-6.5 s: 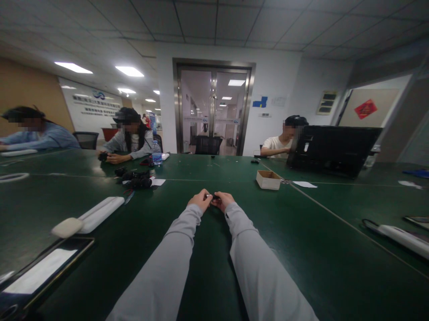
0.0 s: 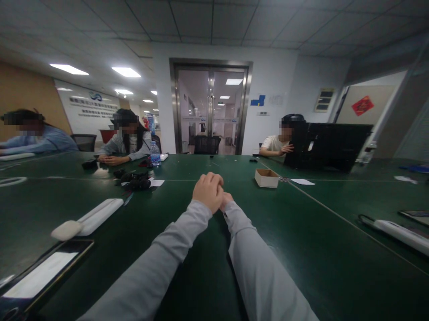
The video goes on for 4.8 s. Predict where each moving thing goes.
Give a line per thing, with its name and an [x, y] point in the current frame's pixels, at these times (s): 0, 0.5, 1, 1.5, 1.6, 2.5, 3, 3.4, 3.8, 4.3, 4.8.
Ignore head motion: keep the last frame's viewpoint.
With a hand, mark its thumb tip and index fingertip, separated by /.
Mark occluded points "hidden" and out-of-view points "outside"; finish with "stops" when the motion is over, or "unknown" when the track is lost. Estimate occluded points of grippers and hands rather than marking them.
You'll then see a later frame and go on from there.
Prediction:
left hand: [220, 189]/[222, 187] [208, 194]/[209, 193] [208, 193]/[210, 192] [207, 195]/[210, 192] stops

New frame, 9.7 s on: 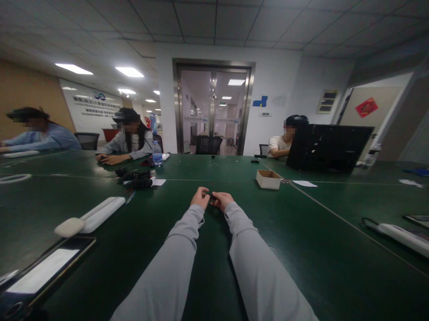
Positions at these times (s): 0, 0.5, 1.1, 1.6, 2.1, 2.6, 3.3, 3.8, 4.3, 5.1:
left hand: [207, 196]/[208, 191] [208, 194]/[209, 193] [207, 196]/[208, 191] [208, 194]/[209, 193] [207, 196]/[208, 192] [207, 195]/[209, 191] [207, 193]/[208, 196] [209, 192]/[208, 199] stops

